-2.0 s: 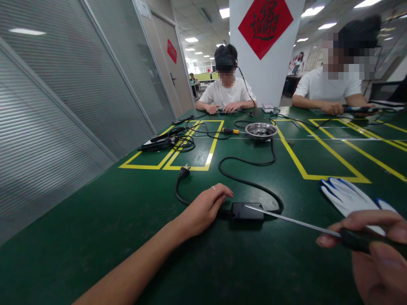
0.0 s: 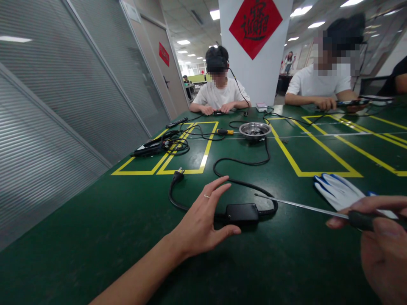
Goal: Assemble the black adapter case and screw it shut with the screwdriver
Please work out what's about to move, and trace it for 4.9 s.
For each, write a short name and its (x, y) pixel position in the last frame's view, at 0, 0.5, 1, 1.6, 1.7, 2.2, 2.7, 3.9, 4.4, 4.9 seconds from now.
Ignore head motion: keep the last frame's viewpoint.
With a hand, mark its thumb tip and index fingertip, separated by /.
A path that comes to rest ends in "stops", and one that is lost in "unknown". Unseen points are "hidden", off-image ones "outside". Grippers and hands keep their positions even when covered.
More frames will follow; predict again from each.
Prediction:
green-handled screwdriver: hidden hidden (355, 206) (341, 169) (335, 163) (303, 152) (300, 155) (298, 156) (295, 153) (301, 151)
black adapter top cover: (242, 212) (242, 212) (251, 213) stops
black adapter bottom case: (242, 221) (242, 221) (253, 222) stops
left hand: (241, 231)/(234, 186) (244, 239)/(238, 185) (247, 225)/(257, 210) stops

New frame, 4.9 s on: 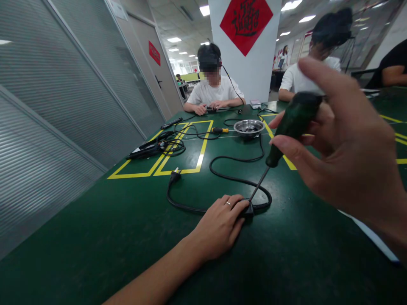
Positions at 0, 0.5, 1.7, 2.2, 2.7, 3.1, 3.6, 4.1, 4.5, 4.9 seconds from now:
green-handled screwdriver: (281, 146) (280, 145) hidden hidden (190, 171) (219, 168) (309, 181) (298, 193) (297, 200) (297, 200)
black adapter top cover: (247, 208) (237, 207) (236, 209) (236, 210) (236, 209) (236, 208) (236, 208) (212, 192) (208, 190) (208, 187)
black adapter bottom case: (248, 215) (239, 218) (237, 219) (237, 220) (237, 220) (238, 220) (238, 219) (214, 200) (209, 198) (208, 196)
circuit board with black power cord: (240, 211) (237, 213) (236, 214) (236, 215) (236, 214) (236, 214) (236, 214) (212, 195) (208, 194) (208, 192)
left hand: (243, 220)/(253, 204) (234, 222)/(235, 201) (234, 226)/(233, 204) (234, 225)/(233, 204) unknown

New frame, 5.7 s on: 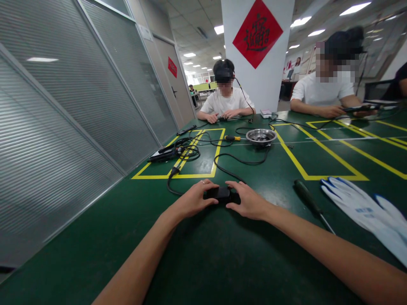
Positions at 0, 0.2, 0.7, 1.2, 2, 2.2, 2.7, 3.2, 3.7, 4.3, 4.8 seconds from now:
black adapter top cover: (221, 192) (221, 192) (221, 190) (224, 189) (274, 178) (286, 186) (289, 186) (270, 186) (279, 187) stops
black adapter bottom case: (222, 200) (221, 200) (222, 199) (221, 198) (224, 202) (226, 203) (224, 199) (224, 199) (221, 200) (261, 224) (259, 230)
circuit board with black power cord: (221, 196) (221, 196) (221, 194) (220, 196) (222, 196) (224, 197) (221, 184) (215, 178) (218, 180) (254, 209) (259, 220)
left hand: (218, 201)/(222, 188) (217, 201)/(222, 188) (219, 201)/(222, 188) (218, 203)/(221, 187) (222, 201)/(222, 194) (226, 200)/(224, 195) (221, 186)/(221, 180) (216, 180)/(215, 176) (217, 183)/(218, 173) (250, 217)/(251, 202) (252, 235)/(262, 215)
right hand: (228, 200)/(226, 188) (227, 200)/(225, 188) (227, 197)/(225, 186) (227, 194)/(225, 184) (289, 178)/(280, 174) (299, 178)/(286, 176) (285, 177)/(279, 177) (268, 191)/(267, 180) (227, 209)/(220, 199) (284, 225)/(277, 209) (288, 227)/(271, 218)

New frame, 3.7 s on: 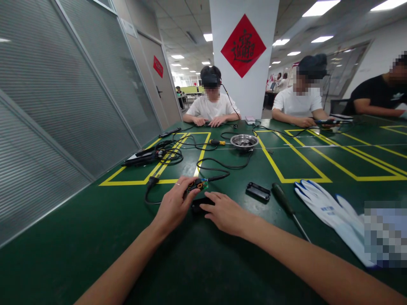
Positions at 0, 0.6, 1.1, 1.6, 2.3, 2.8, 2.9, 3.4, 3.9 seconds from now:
black adapter top cover: (258, 192) (258, 192) (258, 192) (258, 192) (261, 194) (233, 217) (226, 210) (239, 225) (239, 226)
black adapter bottom case: (202, 206) (239, 229) (238, 235) (241, 237) (239, 236) (238, 234) (238, 233) (242, 234) (241, 235)
circuit board with black power cord: (196, 186) (232, 214) (237, 225) (240, 229) (239, 227) (242, 223) (242, 223) (236, 228) (236, 229)
left hand: (197, 189)/(199, 178) (228, 222)/(231, 207) (231, 241)/(241, 220) (238, 244)/(248, 218) (237, 243)/(248, 217) (242, 226)/(239, 202) (235, 224)/(233, 195) (241, 241)/(247, 218) (239, 239)/(244, 209)
right hand: (207, 216)/(201, 205) (260, 228)/(254, 212) (264, 229)/(250, 222) (260, 228)/(249, 221) (269, 200)/(266, 185) (253, 233)/(250, 209) (259, 227)/(255, 206) (277, 204)/(273, 194) (280, 201)/(283, 200)

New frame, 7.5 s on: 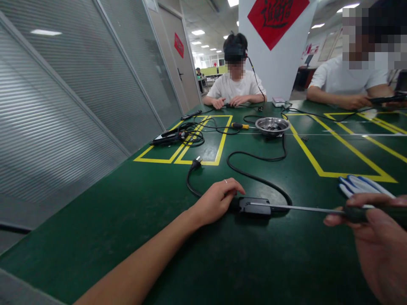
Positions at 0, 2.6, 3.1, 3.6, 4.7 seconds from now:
green-handled screwdriver: (353, 214) hidden hidden (392, 179) (337, 144)
black adapter top cover: (254, 206) (254, 206) (267, 205) stops
black adapter bottom case: (254, 217) (254, 217) (268, 214) stops
left hand: (235, 191)/(246, 195) (244, 199)/(245, 171) (260, 217)/(274, 206) (259, 219)/(271, 208) (258, 218)/(270, 207)

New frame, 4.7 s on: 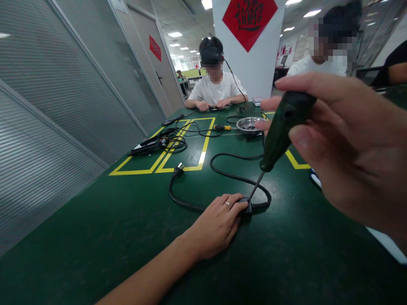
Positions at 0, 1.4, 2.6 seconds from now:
green-handled screwdriver: (273, 148) (271, 147) (283, 146)
left hand: (238, 219)/(249, 206) (240, 220)/(250, 206) (234, 224)/(234, 202)
right hand: (291, 141)/(284, 87) (273, 151)/(278, 82) unknown

